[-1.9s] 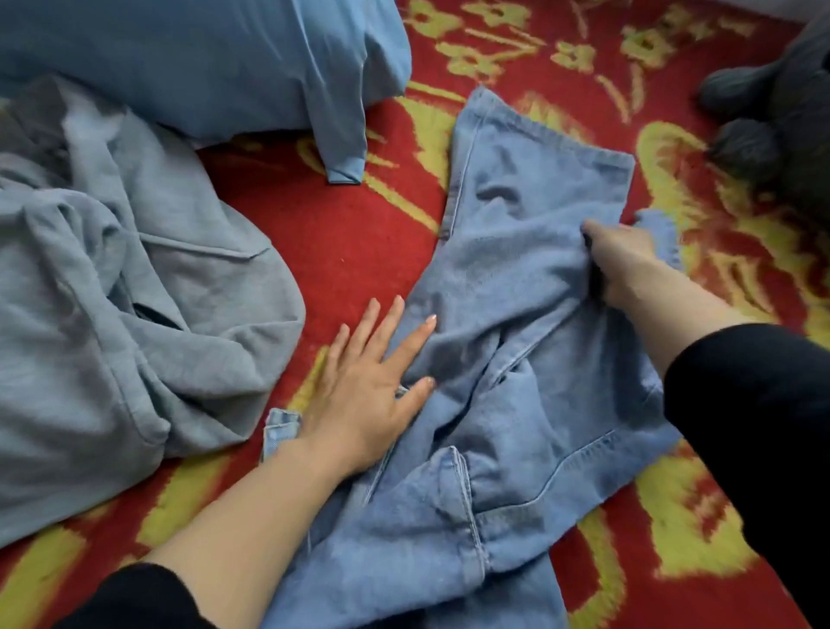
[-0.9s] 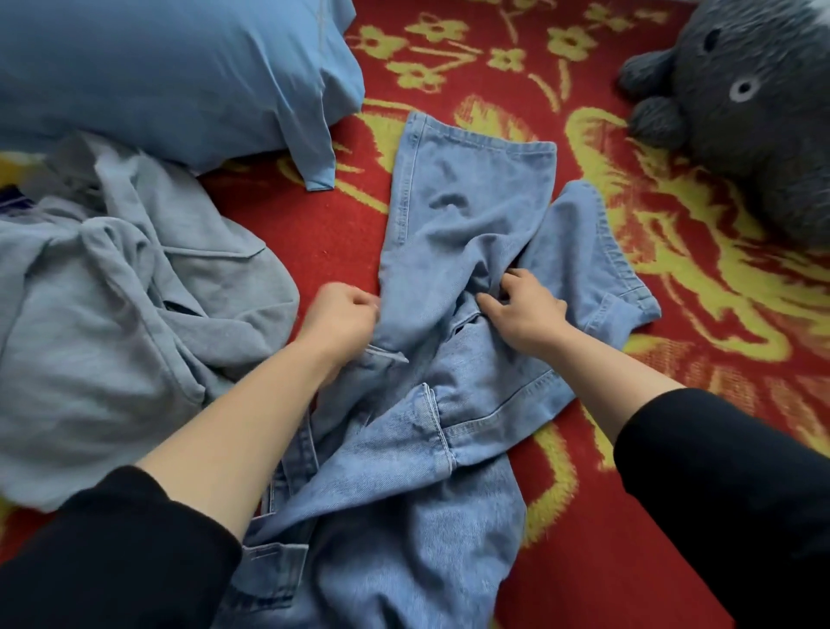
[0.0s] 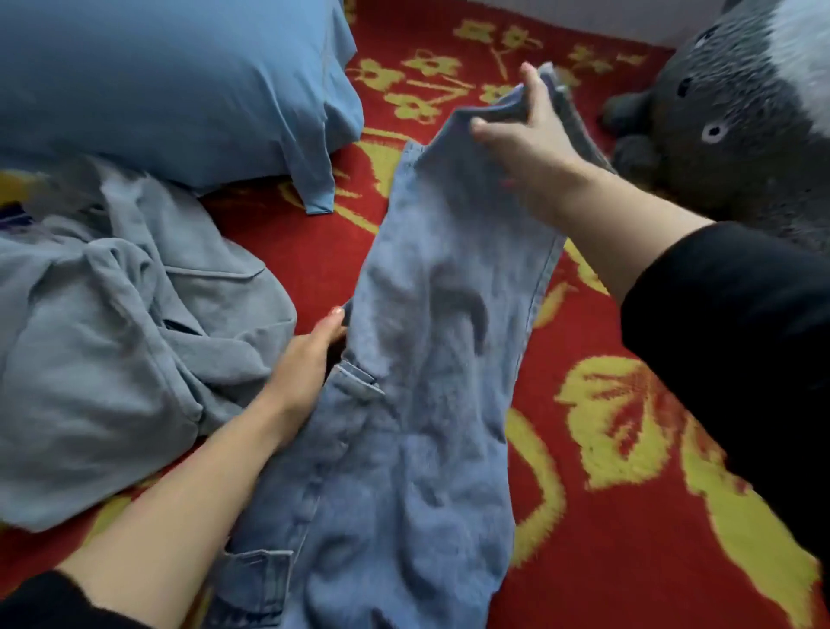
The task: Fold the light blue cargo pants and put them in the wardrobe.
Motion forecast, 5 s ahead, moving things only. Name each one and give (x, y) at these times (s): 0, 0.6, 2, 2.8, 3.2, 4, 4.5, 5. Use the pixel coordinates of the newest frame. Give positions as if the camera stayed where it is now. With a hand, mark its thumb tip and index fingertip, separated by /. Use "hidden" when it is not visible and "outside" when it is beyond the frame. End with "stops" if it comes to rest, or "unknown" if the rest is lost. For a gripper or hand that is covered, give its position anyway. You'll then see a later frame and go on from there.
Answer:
light blue denim cargo pants: (409, 428) (404, 449) outside outside (471, 533) (468, 506) outside outside
left hand: (349, 312)/(383, 334) (322, 348)/(318, 361) unknown
right hand: (474, 124)/(509, 73) (475, 318)/(512, 309) unknown

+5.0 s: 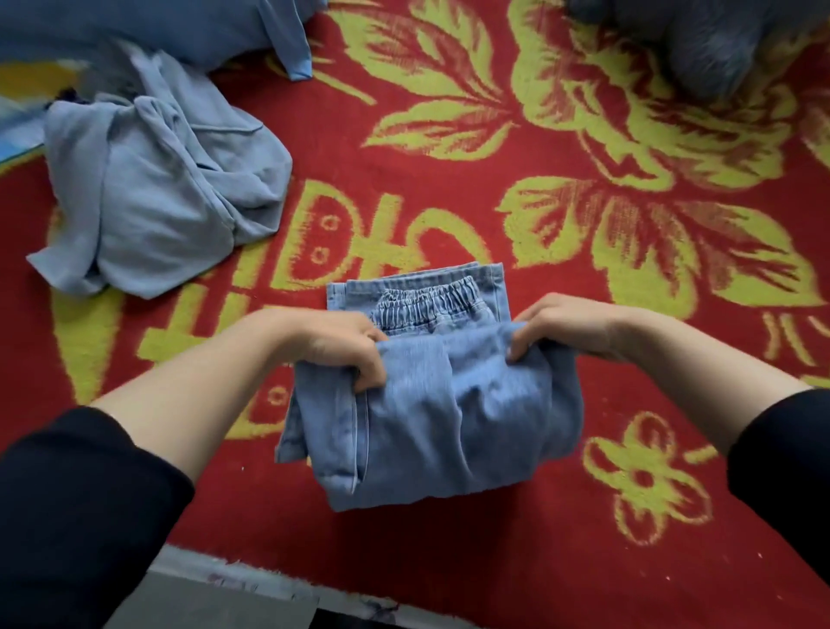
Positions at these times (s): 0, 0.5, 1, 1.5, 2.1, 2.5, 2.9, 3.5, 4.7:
light blue denim cargo pants: (434, 396) (438, 370) (433, 387) (326, 507) outside outside outside outside outside
left hand: (360, 389)/(373, 383) (396, 300)/(399, 260) (398, 345)/(381, 312) (288, 519)/(246, 477) outside outside outside outside outside
right hand: (509, 364)/(512, 360) (455, 317)/(453, 255) (456, 313)/(454, 306) (345, 422)/(325, 416) outside outside outside outside outside

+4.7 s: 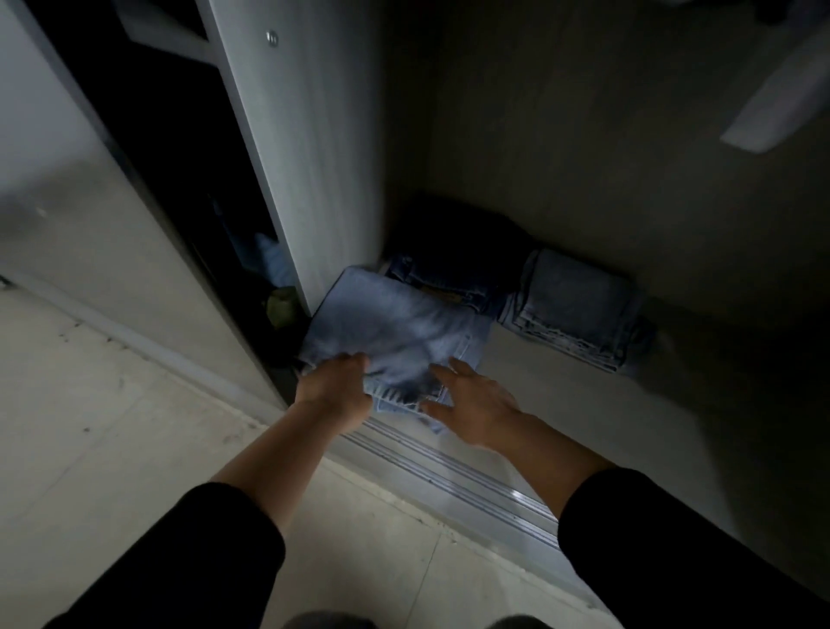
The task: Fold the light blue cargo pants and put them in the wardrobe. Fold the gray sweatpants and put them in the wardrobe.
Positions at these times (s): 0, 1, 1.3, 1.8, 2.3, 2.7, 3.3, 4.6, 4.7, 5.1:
light blue denim cargo pants: (396, 337) (414, 361) (414, 361) hidden hidden hidden hidden hidden hidden hidden

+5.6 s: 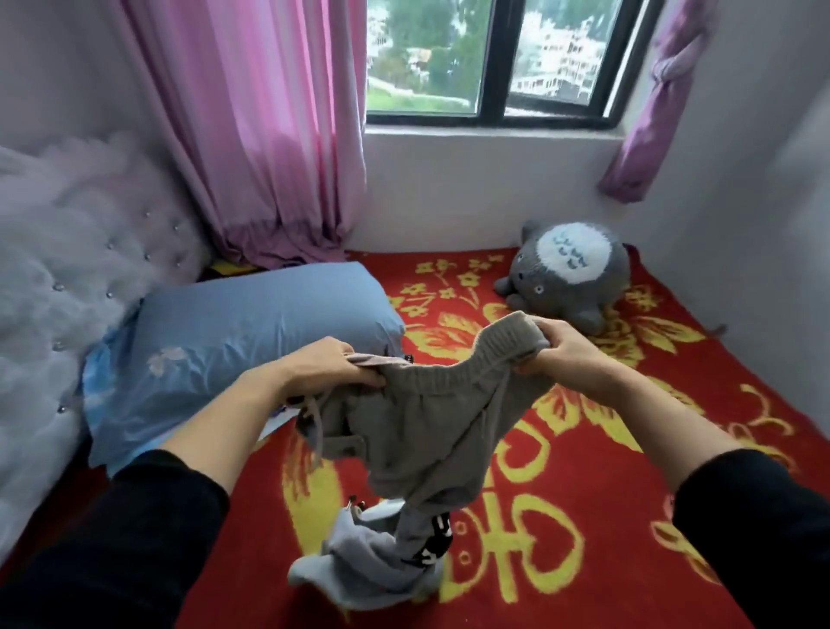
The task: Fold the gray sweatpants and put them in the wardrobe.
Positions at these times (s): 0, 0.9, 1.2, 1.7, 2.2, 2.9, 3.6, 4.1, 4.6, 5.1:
gray sweatpants: (415, 460) outside outside (710, 223) (726, 202) (620, 483) (560, 503) (566, 515) (576, 520) (580, 504)
left hand: (388, 381)/(360, 382) (822, 117)/(824, 121) (737, 110)/(709, 139) (620, 51)/(648, 27) (626, 125)/(631, 98) outside/(577, 614) outside outside outside/(683, 628) outside/(662, 617)
right hand: (520, 371)/(497, 342) outside outside outside outside (774, 579)/(765, 564) (694, 582)/(696, 577) (718, 597)/(721, 599) (688, 543)/(698, 540) (645, 501)/(647, 487)

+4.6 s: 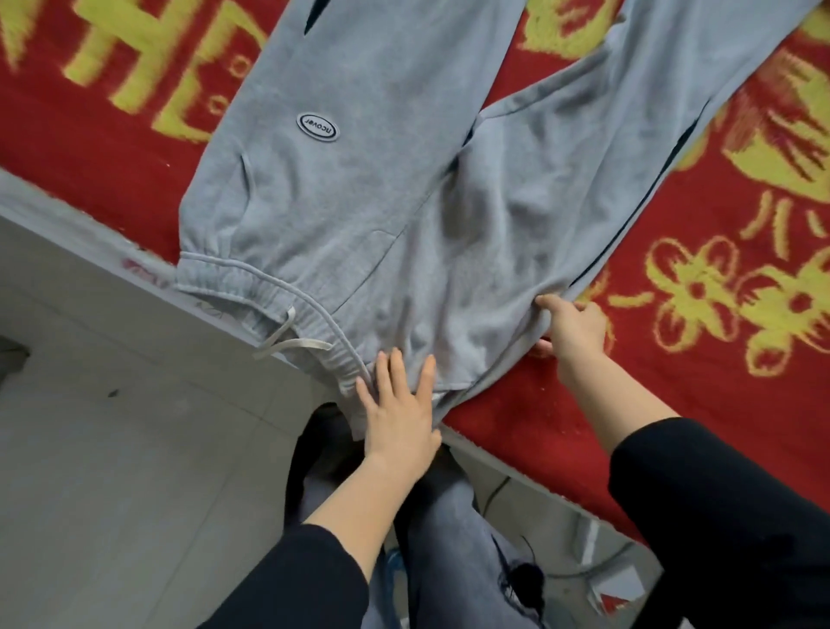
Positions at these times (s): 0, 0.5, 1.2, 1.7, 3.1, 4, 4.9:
gray sweatpants: (434, 188) (430, 150) (346, 57) (400, 19) outside (364, 41) (316, 106)
left hand: (439, 419)/(425, 349) (346, 330)/(389, 318) (197, 168)/(192, 152) outside outside (226, 158)/(210, 159) (194, 281)/(189, 277)
right hand: (538, 297)/(556, 305) (523, 202)/(554, 192) (280, 83)/(304, 64) outside outside (334, 213)/(355, 240) (280, 337)/(343, 327)

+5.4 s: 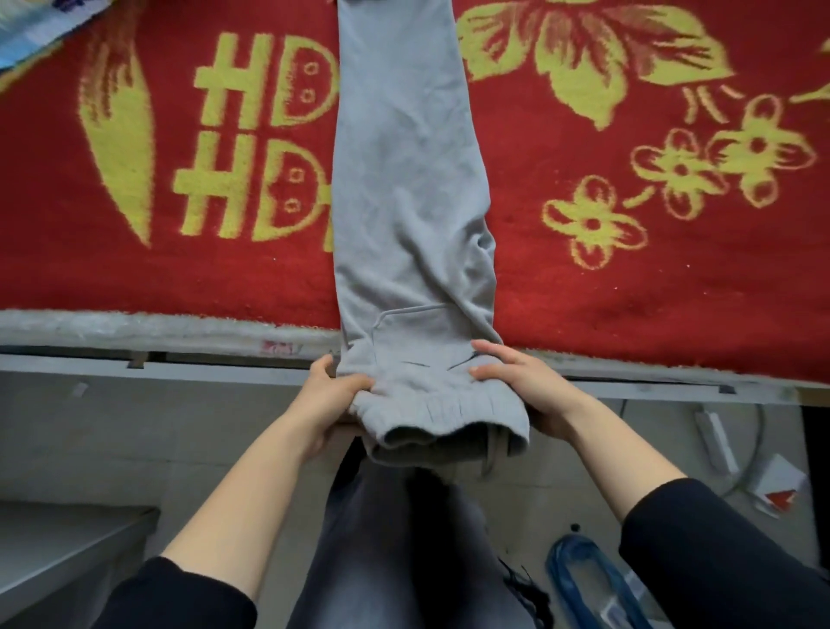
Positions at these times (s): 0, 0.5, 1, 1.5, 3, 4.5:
gray sweatpants: (415, 214) (402, 122) (400, 87) (404, 100) (409, 134) (417, 144)
left hand: (374, 380)/(338, 355) (336, 96)/(342, 91) outside outside (358, 198)/(357, 192) (395, 85)/(396, 66)
right hand: (466, 373)/(466, 344) (483, 127)/(456, 110) outside/(433, 9) (426, 14)/outside (464, 187)/(475, 186) (444, 85)/(442, 60)

